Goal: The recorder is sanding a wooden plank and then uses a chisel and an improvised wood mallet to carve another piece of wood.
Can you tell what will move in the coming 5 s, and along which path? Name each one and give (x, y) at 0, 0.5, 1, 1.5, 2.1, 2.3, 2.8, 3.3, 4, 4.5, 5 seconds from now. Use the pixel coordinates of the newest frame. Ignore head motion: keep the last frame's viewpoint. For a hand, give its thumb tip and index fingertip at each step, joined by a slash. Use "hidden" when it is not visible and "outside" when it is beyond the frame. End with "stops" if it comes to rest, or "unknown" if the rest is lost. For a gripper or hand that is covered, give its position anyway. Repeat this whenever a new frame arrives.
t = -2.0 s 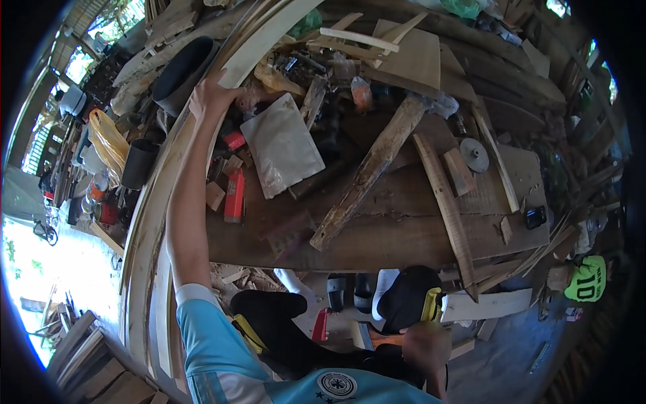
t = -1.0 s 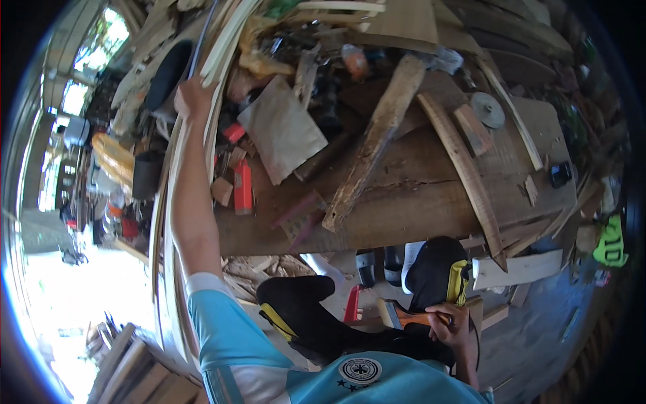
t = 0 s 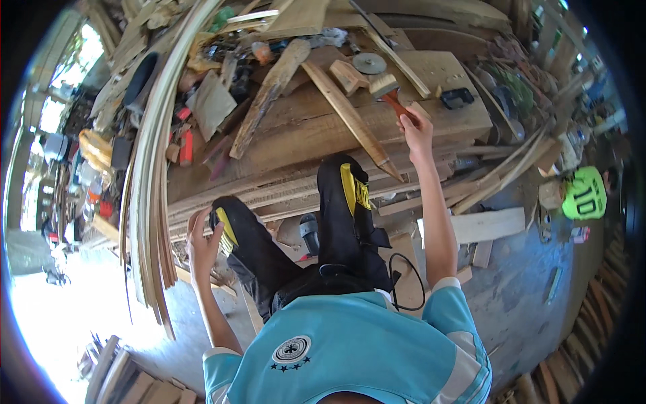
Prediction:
rough wooden club (mallet): (268, 95) (268, 95) (268, 96) (239, 120) (288, 118) (357, 149) (419, 211) (379, 191) (347, 166) stops
pointed smooth wooden plank: (354, 121) (347, 109) (365, 158) (317, 150) (257, 126) stops
wooden-handled chisel: (234, 116) (234, 116) (234, 116) (234, 116) (234, 116) (234, 116) (240, 103) (170, 126) (236, 99) (252, 98) (255, 88)
left hand: (219, 224)/(210, 209) (238, 194)/(229, 182) (266, 146)/(253, 140) (224, 170)/(237, 169) (279, 226)/(272, 204) (245, 164)/(243, 156) (224, 124)/(215, 114) (151, 126)/(142, 121) (212, 91)/(210, 82) (250, 75)/(243, 73) (253, 63)/(246, 66)
right hand: (403, 116)/(405, 110) (372, 160)/(385, 140) (393, 219)/(407, 221) (363, 184)/(376, 174) (276, 170)/(281, 149) (355, 189)/(349, 174) (408, 261)/(414, 247) (379, 235)/(382, 215) (344, 199)/(350, 188) stops

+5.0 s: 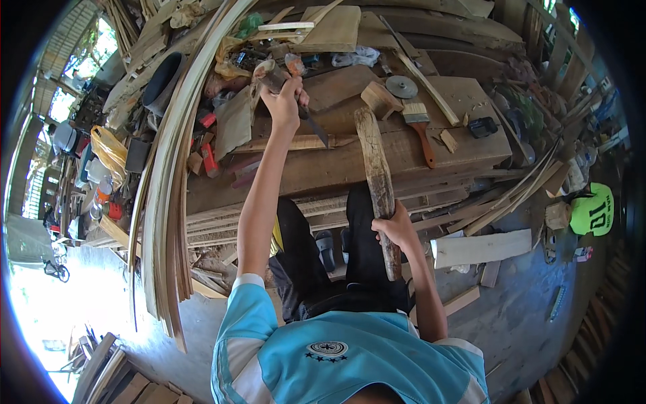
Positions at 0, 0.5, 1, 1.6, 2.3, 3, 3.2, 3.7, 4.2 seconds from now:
rough wooden club (mallet): (380, 187) (379, 187) (379, 187) (379, 187) (379, 186) (380, 188) (390, 177) (330, 109) (319, 110)
wooden-handled chisel: (295, 104) (298, 105) (291, 105) (291, 109) (291, 113) (301, 106) (301, 106) (299, 114) (305, 126)
left hand: (296, 78)/(289, 79) (298, 79)/(291, 79) (287, 79)/(279, 81) (289, 83)/(282, 85) (289, 90)/(283, 88) (305, 87)/(300, 87) (309, 92)/(307, 99) (309, 98)/(307, 100) (304, 96)/(298, 94)
right hand: (373, 224)/(382, 210) (375, 224)/(382, 211) (374, 224)/(382, 210) (374, 224)/(382, 210) (374, 224)/(382, 211) (376, 224)/(384, 210) (389, 222)/(395, 200) (403, 177)/(408, 123) (396, 183)/(398, 122)

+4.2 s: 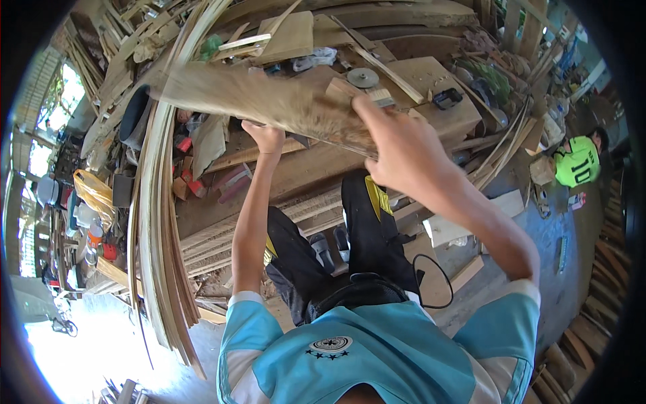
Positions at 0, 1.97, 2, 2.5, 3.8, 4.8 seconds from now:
rough wooden club (mallet): (288, 106) (229, 114) (263, 124) (377, 187) (372, 190) (372, 189)
wooden-handled chisel: (278, 128) hidden hidden (270, 138) (273, 109) (264, 117)
left hand: (272, 100)/(266, 99) (287, 120)/(252, 112) (283, 120)/(246, 115) (279, 124)/(271, 125) (280, 90)/(268, 94) (259, 96)/(249, 100)
right hand: (372, 158)/(360, 102) (342, 158)/(329, 102) (351, 163)/(340, 118) (378, 229)/(391, 208) (372, 227)/(387, 215) (372, 227)/(387, 216)

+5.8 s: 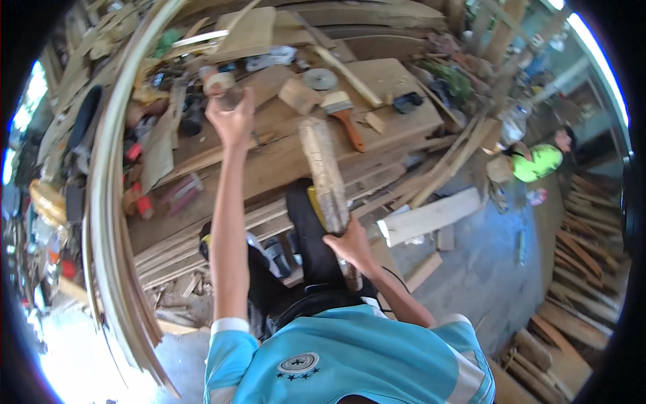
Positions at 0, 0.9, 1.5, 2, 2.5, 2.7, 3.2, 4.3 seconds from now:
wooden-handled chisel: (230, 101) (240, 96) (224, 112) (202, 151) (205, 154) (202, 139) (203, 147) (231, 120)
left hand: (245, 88)/(240, 96) (257, 88)/(252, 93) (240, 100)/(235, 105) (186, 140)/(188, 150) (185, 144)/(188, 155) (190, 125)/(188, 133) (187, 133)/(187, 145) (252, 107)/(245, 116)

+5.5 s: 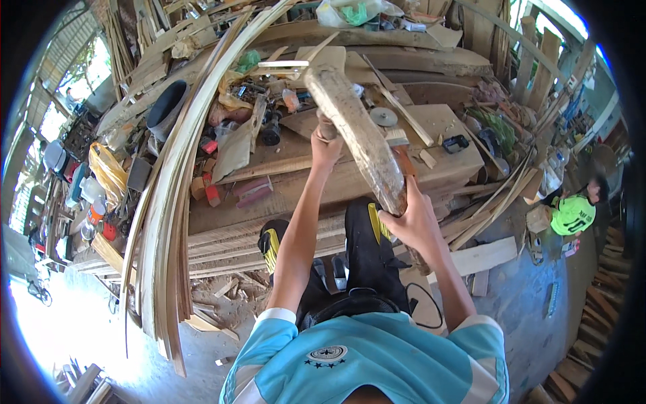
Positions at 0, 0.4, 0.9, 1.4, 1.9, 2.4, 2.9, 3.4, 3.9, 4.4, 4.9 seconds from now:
rough wooden club (mallet): (366, 151) (417, 92) (476, 86) (406, 169) (369, 218) (367, 210) (363, 214) (352, 221) (326, 212) stops
pointed smooth wooden plank: (281, 167) (281, 167) (281, 167) (281, 167) (281, 167) (281, 167) (273, 176) (297, 166) (320, 158) stops
wooden-handled chisel: (327, 131) (342, 129) (336, 127) (332, 126) (332, 123) (346, 120) (351, 118) (342, 115) (352, 116) (350, 119) (352, 137)
left hand: (346, 129)/(341, 126) (354, 133)/(350, 124) (350, 131)/(346, 124) (349, 130)/(342, 128) (352, 129)/(341, 130) (360, 128)/(350, 132) (366, 124)/(358, 124) (364, 117)/(354, 116) (373, 114)/(366, 113) (367, 125)/(358, 124) (357, 150)/(348, 140)
right hand: (384, 205)/(403, 175) (402, 178)/(427, 148) (417, 157)/(452, 130) (396, 219)/(414, 200) (367, 251)/(386, 235) (365, 252)/(385, 237) (362, 252)/(382, 239) (366, 263)/(376, 237) (334, 251)/(347, 218) (335, 249)/(348, 217) (336, 249)/(349, 224)

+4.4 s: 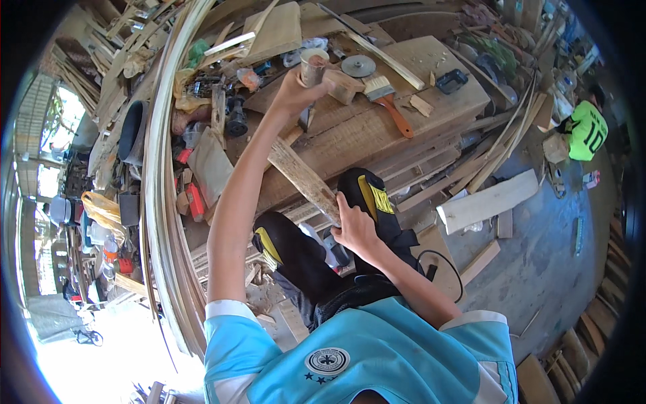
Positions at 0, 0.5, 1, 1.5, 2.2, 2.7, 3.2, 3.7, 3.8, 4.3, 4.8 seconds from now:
rough wooden club (mallet): (313, 190) (315, 189) (328, 172) (327, 175) (327, 175) (327, 175) (339, 162) (369, 156) (367, 157) (358, 158) (357, 158)
pointed smooth wooden plank: (288, 139) (288, 139) (288, 139) (257, 182) (253, 185) (253, 185) (263, 184) (263, 194) stops
wooden-handled chisel: (310, 85) (320, 103) (331, 138) (338, 139) (353, 144) (311, 220) (260, 180) (244, 207) (240, 201) (239, 175) (249, 159)
small pinkish plastic bag: (229, 199) (229, 199) (229, 199) (253, 224) (182, 144) stops
left hand: (332, 86)/(322, 87) (330, 117)/(318, 107) (327, 140)/(330, 127) (278, 199)/(261, 185) (222, 154)/(189, 140) (329, 207)/(306, 159) (276, 172)/(261, 165) (261, 197)/(247, 182) (256, 190)/(240, 175) (229, 161)/(223, 161) (243, 143)/(242, 146)
right hand: (334, 230)/(340, 193) (335, 230)/(344, 200) (339, 200)/(353, 171) (351, 152)/(355, 138) (368, 158)/(375, 146) (321, 228)/(317, 192) (353, 204)/(363, 178) (378, 197)/(391, 172) (376, 197)/(390, 168) (373, 200)/(383, 169) (374, 200)/(383, 169)

